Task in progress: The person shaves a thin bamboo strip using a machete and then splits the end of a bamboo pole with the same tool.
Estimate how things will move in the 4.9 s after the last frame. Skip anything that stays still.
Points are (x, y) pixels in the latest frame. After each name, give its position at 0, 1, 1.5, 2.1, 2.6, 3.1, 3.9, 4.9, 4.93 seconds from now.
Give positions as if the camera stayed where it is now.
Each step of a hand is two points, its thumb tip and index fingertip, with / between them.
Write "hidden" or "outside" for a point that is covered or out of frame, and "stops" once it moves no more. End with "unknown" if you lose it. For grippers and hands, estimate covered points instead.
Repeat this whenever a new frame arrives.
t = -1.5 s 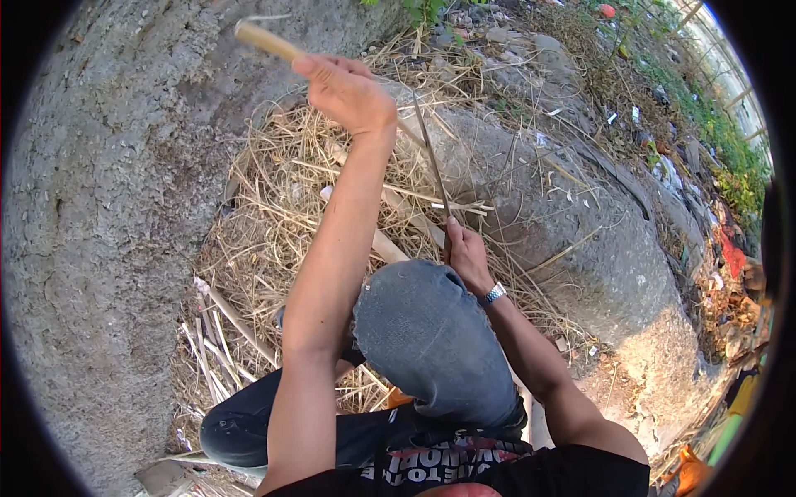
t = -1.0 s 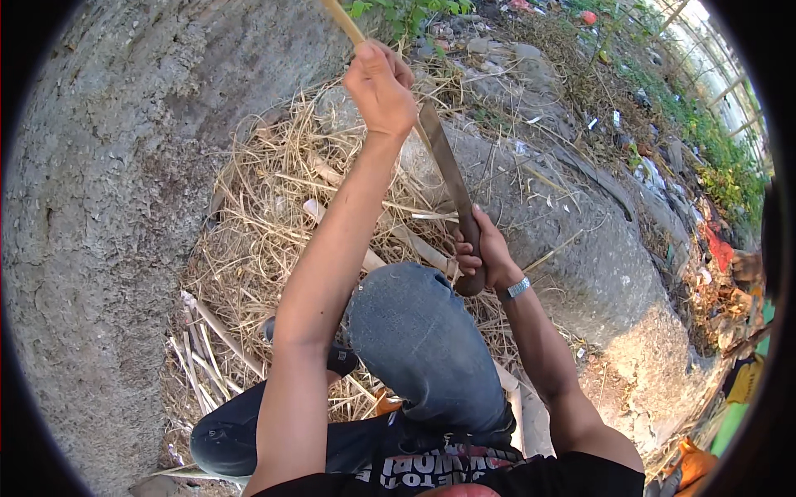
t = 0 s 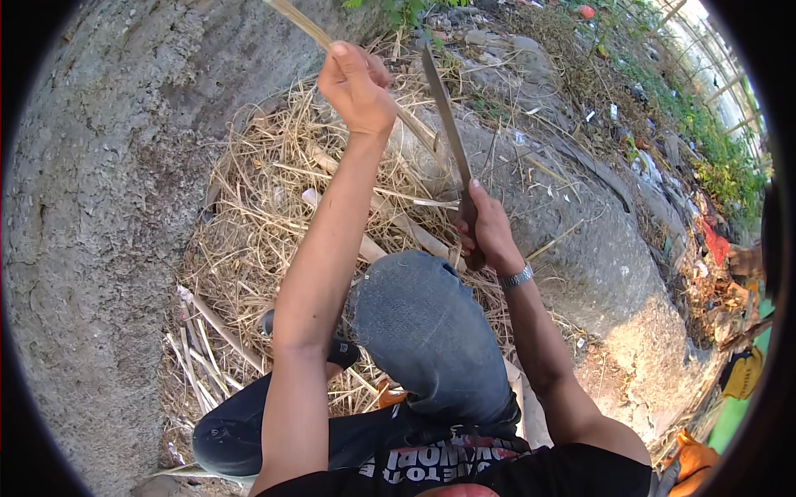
machete with dark handle: (458, 154) (499, 125) (468, 206) (468, 209) (489, 171) (508, 95) (510, 156) (486, 145) (467, 163)
thin bamboo strip: (373, 87) (377, 89) (374, 89) (373, 84) (350, 114) (354, 95) (386, 175) (412, 54) (407, 54)
left hand: (333, 39)/(368, 65) (343, 39)/(367, 64) (340, 45)/(362, 68) (338, 41)/(366, 72) (372, 102)/(362, 98) (350, 76)/(352, 57) (207, 267)/(206, 211) outside outside
right hand: (479, 177)/(466, 215) (497, 191)/(474, 217) (483, 214)/(470, 241) (484, 228)/(474, 253) (503, 215)/(481, 244) (456, 193)/(464, 173) (465, 144)/(471, 150) (558, 193)/(515, 233) (534, 202)/(504, 246)

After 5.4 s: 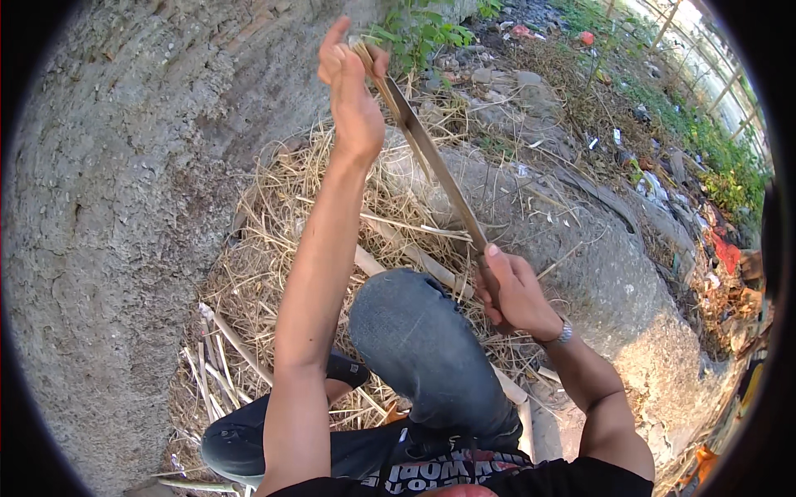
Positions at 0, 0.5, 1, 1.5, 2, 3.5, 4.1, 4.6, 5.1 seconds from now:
machete with dark handle: (453, 194) (459, 199) (462, 213) (538, 157) (436, 212) (459, 212) (456, 223) (462, 238) (453, 189)
thin bamboo strip: (397, 108) (395, 109) (408, 111) (404, 110) (384, 123) (363, 125) (360, 130) (359, 131) (348, 126)
left hand: (342, 38)/(351, 15) (363, 38)/(358, 13) (371, 37)/(370, 16) (359, 37)/(361, 16) (336, 56)/(382, 69) (275, 37)/(306, 63) (269, 44)/(296, 72) (270, 43)/(299, 70) (256, 44)/(277, 78)
right hand: (500, 232)/(488, 277) (511, 238)/(501, 284) (512, 248)/(497, 281) (524, 242)/(494, 267) (480, 257)/(482, 299) (488, 227)/(481, 265) (475, 234)/(466, 272) (467, 248)/(465, 276) (464, 246)/(451, 267)

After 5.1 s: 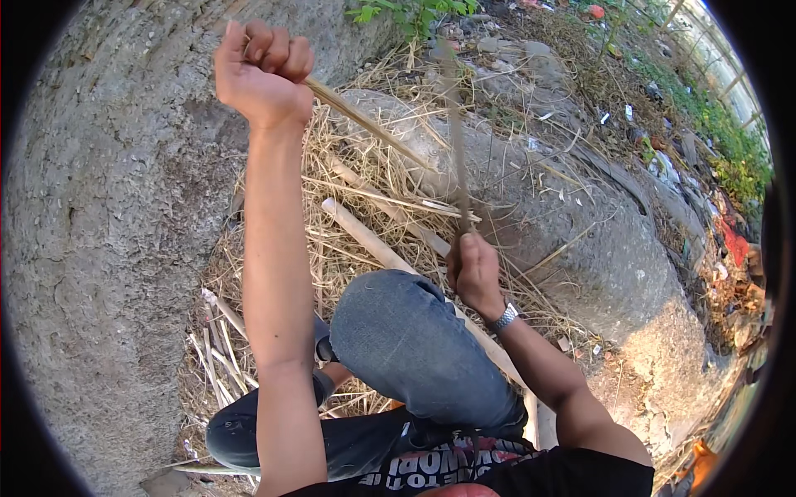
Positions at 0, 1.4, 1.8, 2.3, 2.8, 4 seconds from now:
machete with dark handle: (460, 168) (399, 169) (363, 157) (426, 187) (442, 199) (364, 155)
thin bamboo strip: (338, 103) (351, 113) (322, 136) (324, 132) (340, 119) (324, 124)
left hand: (229, 23)/(255, 57) (234, 36)/(267, 70) (197, 81)/(228, 107) (206, 79)/(240, 106) (215, 62)/(254, 86) (213, 82)/(232, 90)
right hand: (472, 229)/(459, 252) (413, 194)/(416, 225) (388, 205)/(398, 220) (430, 201)/(434, 230) (442, 205)/(443, 224) (390, 219)/(393, 226)

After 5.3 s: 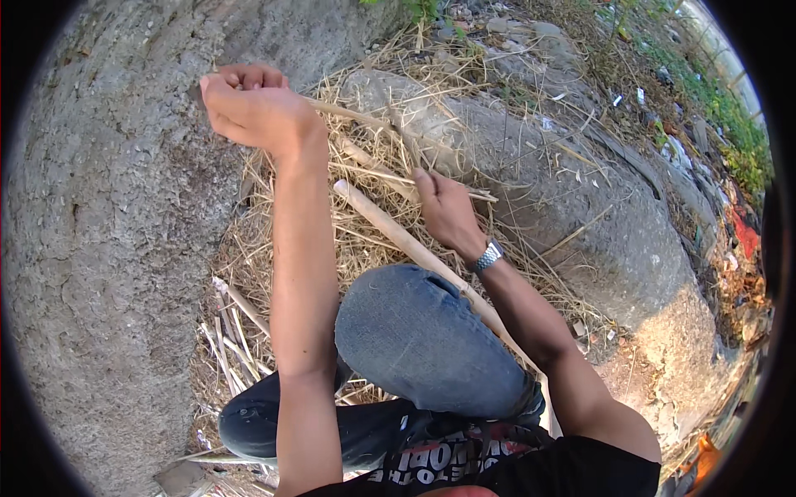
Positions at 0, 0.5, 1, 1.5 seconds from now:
machete with dark handle: (409, 152) (460, 174) (439, 149) (402, 132)
left hand: (217, 76)/(239, 85) (215, 65)/(242, 73) (222, 63)/(232, 74) (207, 90)/(219, 102)
right hand: (415, 171)/(425, 195) (464, 188)/(465, 206) (446, 171)/(447, 190) (422, 165)/(424, 177)

